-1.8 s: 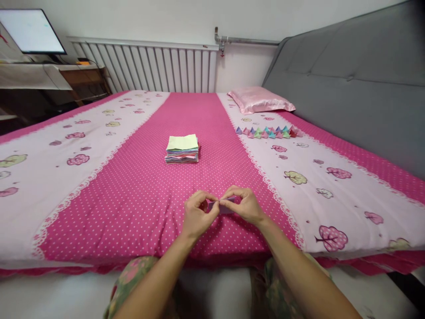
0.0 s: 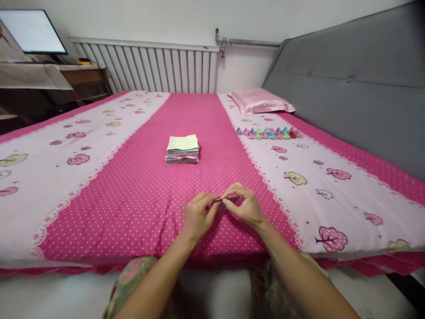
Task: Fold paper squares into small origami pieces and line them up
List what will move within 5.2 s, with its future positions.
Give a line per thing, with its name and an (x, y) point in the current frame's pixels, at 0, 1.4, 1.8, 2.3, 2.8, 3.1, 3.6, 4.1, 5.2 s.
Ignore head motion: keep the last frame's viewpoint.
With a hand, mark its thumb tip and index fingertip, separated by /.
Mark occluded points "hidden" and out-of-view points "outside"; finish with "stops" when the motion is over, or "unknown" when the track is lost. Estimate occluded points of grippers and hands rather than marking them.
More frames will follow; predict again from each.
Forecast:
purple origami paper: (221, 201) (223, 199) (221, 195) (222, 187) (223, 199) (222, 198) (220, 192) (223, 196) (205, 191)
left hand: (218, 203)/(221, 199) (214, 199)/(216, 200) (207, 193)/(207, 193) (209, 198)/(207, 182) (223, 213)/(221, 185) (219, 209)/(218, 185) (212, 199)/(215, 184) (216, 204)/(219, 185) (201, 189)/(204, 185)
right hand: (224, 199)/(222, 200) (235, 190)/(232, 190) (231, 192)/(229, 180) (230, 189)/(231, 180) (227, 197)/(224, 184) (229, 192)/(224, 183) (233, 184)/(222, 178) (231, 185)/(222, 183) (226, 192)/(224, 179)

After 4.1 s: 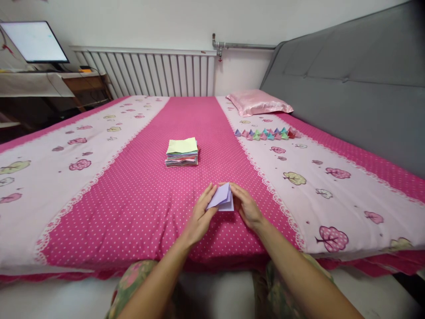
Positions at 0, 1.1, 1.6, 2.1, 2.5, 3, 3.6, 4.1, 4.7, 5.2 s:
purple origami paper: (222, 198) (205, 193) (205, 192) (207, 193) (215, 182) (209, 188) (208, 189) (203, 188) (209, 192) (208, 190)
left hand: (216, 206)/(218, 187) (200, 191)/(204, 188) (203, 194)/(203, 190) (200, 191)/(203, 183) (216, 200)/(209, 182) (210, 196)/(208, 192) (211, 198)/(207, 192) (204, 196)/(200, 192) (207, 197)/(209, 193) (212, 197)/(215, 194)
right hand: (230, 187)/(221, 185) (226, 194)/(223, 181) (225, 197)/(219, 189) (226, 193)/(223, 188) (229, 188)/(227, 188) (224, 194)/(222, 191) (223, 197)/(222, 190) (223, 206)/(223, 175) (220, 205)/(213, 199) (221, 198)/(221, 198)

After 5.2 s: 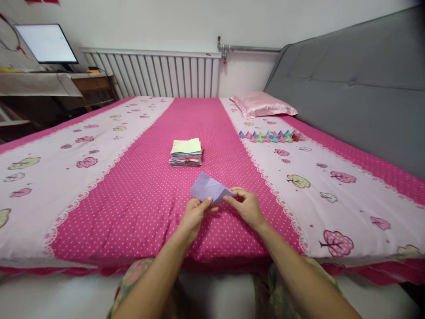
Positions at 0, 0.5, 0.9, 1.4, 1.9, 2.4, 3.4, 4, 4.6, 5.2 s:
purple origami paper: (212, 190) (213, 190) (209, 189) (210, 188) (210, 188) (218, 190) (227, 195) (220, 195) (219, 191) (219, 190)
left hand: (216, 196)/(218, 194) (222, 201)/(221, 198) (219, 199)/(217, 197) (216, 197)/(215, 199) (217, 197)/(213, 195) (223, 201)/(220, 197) (215, 202)/(221, 192) (216, 199)/(216, 190) (224, 206)/(220, 192) (220, 200)/(201, 181)
right hand: (224, 198)/(224, 198) (224, 197)/(233, 196) (228, 194)/(233, 187) (232, 188)/(231, 184) (230, 191)/(229, 185) (227, 196)/(224, 196) (229, 197)/(229, 180) (225, 204)/(221, 199) (226, 198)/(227, 197) (229, 194)/(239, 189)

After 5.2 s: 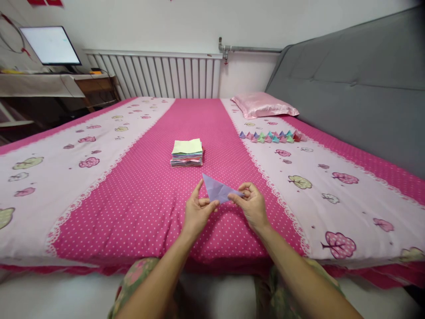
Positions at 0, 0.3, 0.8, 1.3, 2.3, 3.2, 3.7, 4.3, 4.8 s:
purple origami paper: (220, 191) (219, 192) (217, 190) (219, 191) (205, 188) (227, 206) (227, 203) (233, 205) (229, 208)
left hand: (221, 201)/(202, 181) (225, 203)/(222, 207) (222, 200)/(220, 203) (224, 201)/(221, 205) (206, 190)/(203, 191) (219, 200)/(220, 207) (218, 199)/(219, 205) (223, 201)/(226, 195) (235, 216)/(222, 192)
right hand: (230, 195)/(240, 190) (233, 192)/(237, 184) (239, 186)/(234, 190) (224, 198)/(223, 203) (221, 207)/(219, 206) (233, 194)/(229, 192) (228, 200)/(225, 190) (224, 203)/(223, 196) (231, 206)/(227, 199)

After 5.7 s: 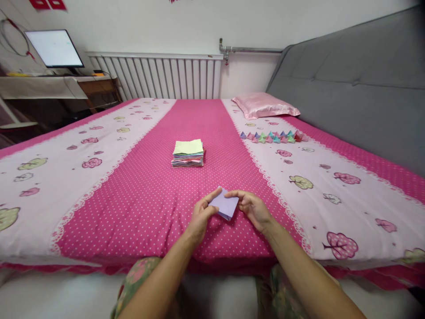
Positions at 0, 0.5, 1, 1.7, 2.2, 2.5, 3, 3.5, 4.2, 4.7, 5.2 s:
left hand: (220, 208)/(222, 189) (222, 208)/(224, 196) (222, 210)/(219, 197) (216, 216)/(214, 207) (216, 218)/(220, 209) (217, 216)/(222, 209) (216, 215)/(221, 209) (216, 214)/(221, 209) (215, 218)/(221, 209) (222, 214)/(221, 211) (216, 207)/(213, 212)
right hand: (237, 199)/(226, 195) (227, 208)/(225, 200) (228, 210)/(221, 197) (236, 213)/(234, 208) (238, 214)/(227, 206) (238, 213)/(227, 206) (235, 215)/(228, 207) (234, 217)/(228, 207) (234, 213)/(228, 207) (231, 207)/(229, 209) (231, 204)/(234, 209)

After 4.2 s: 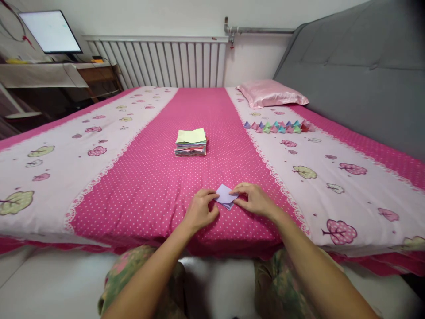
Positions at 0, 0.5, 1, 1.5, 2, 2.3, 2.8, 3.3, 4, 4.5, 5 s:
purple origami paper: (226, 197) (226, 197) (226, 196) (225, 196) (226, 196) (227, 197) (227, 197) (224, 196) (218, 188) stops
left hand: (216, 204)/(222, 196) (223, 200)/(222, 198) (217, 194)/(214, 199) (216, 193)/(215, 194) (223, 196)/(220, 195) (220, 196)/(220, 194) (212, 196)/(219, 193) (209, 199)/(219, 192) (219, 193)/(219, 191) stops
right hand: (235, 200)/(229, 194) (232, 194)/(230, 196) (232, 191)/(235, 197) (232, 191)/(234, 193) (228, 195)/(228, 192) (232, 194)/(229, 192) (242, 194)/(230, 191) (241, 194)/(228, 187) (229, 187)/(224, 189) (227, 188)/(230, 188) (224, 191)/(225, 176)

